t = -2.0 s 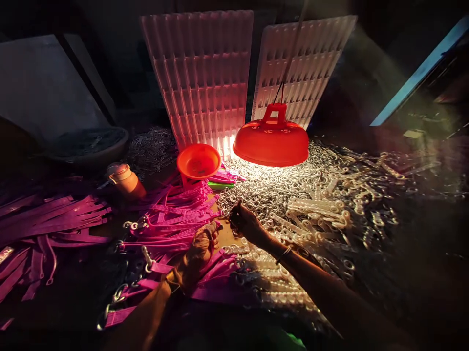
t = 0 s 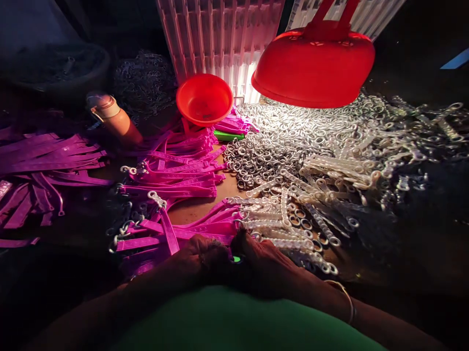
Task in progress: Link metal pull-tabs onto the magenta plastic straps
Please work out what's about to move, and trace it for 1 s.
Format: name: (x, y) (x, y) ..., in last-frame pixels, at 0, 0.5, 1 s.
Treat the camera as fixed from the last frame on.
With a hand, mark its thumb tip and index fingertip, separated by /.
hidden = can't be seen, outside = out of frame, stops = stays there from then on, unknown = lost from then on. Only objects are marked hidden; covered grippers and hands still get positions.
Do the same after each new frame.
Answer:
left hand: (231, 247)/(219, 270) (229, 255)/(220, 276) (229, 277)/(233, 284)
right hand: (241, 268)/(228, 251) (251, 280)/(230, 265) (238, 284)/(226, 255)

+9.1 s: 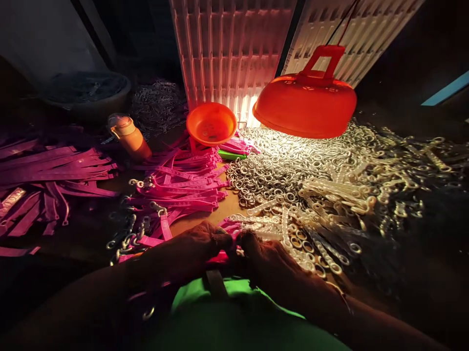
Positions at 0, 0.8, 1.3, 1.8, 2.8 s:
left hand: (233, 240)/(228, 254) (241, 250)/(243, 267) (236, 269)/(220, 286) (232, 281)/(230, 299) (235, 285)/(233, 300)
right hand: (244, 265)/(237, 249) (236, 246)/(236, 245) (244, 300)/(236, 282) (233, 293)/(228, 270) (240, 305)/(233, 293)

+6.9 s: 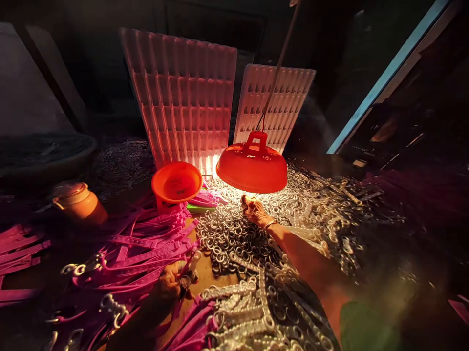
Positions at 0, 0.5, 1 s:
right hand: (247, 204)/(242, 205) (233, 199)/(234, 198) (232, 228)/(229, 233)

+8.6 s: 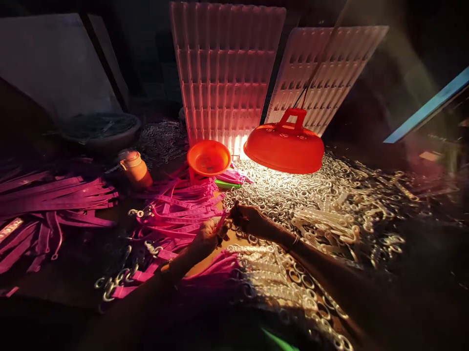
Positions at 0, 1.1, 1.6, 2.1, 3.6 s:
small metal ring: (232, 212) (227, 223) (225, 222) hidden hidden
right hand: (231, 219)/(233, 220) (230, 233)/(226, 234) (230, 233)/(228, 230) (236, 191)/(236, 197) (221, 212)/(223, 215)

